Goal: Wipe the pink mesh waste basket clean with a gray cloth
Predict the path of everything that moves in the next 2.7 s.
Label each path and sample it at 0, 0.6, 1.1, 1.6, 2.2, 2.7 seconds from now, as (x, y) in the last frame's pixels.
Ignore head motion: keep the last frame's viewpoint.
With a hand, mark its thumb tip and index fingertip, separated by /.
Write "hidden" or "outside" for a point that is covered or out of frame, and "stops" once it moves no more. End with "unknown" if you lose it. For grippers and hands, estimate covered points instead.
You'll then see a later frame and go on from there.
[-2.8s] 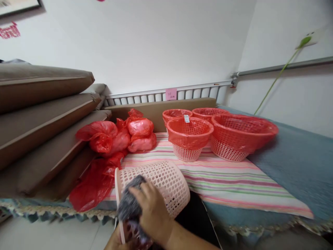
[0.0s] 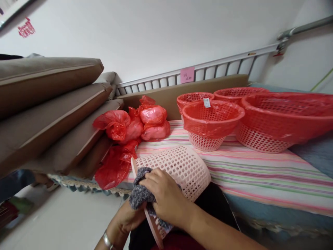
pink mesh waste basket: (171, 183) (176, 181) (176, 180) (171, 177) (177, 183) (171, 177)
gray fuzzy cloth: (143, 193) (175, 184) (141, 159) (146, 202) (149, 176) (153, 201)
left hand: (150, 194)/(152, 178) (160, 189)/(160, 172) (164, 212)/(163, 190) (149, 190)/(153, 185) (161, 228)/(163, 191) (155, 198)/(154, 174)
right hand: (151, 195)/(140, 187) (181, 192)/(162, 173) (148, 158)/(141, 154) (152, 218)/(142, 202) (149, 174)/(136, 157) (163, 213)/(147, 197)

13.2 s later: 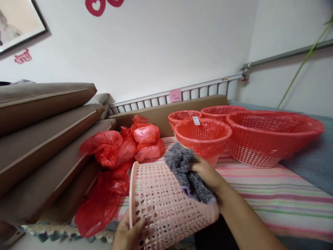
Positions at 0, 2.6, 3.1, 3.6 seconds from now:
gray fuzzy cloth: (185, 170) (193, 174) (144, 208) (198, 177)
right hand: (184, 166)/(175, 150) (196, 176)/(192, 162) (158, 210)/(148, 190) (203, 177)/(199, 164)

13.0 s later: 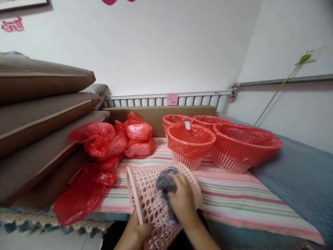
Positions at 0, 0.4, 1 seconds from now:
pink mesh waste basket: (161, 200) (156, 207) (165, 197)
gray fuzzy cloth: (167, 187) (176, 180) (130, 203)
left hand: (157, 221)/(153, 192) (155, 234)/(153, 207) (155, 223)/(151, 199)
right hand: (174, 192)/(167, 176) (181, 187)/(174, 171) (143, 209)/(133, 187)

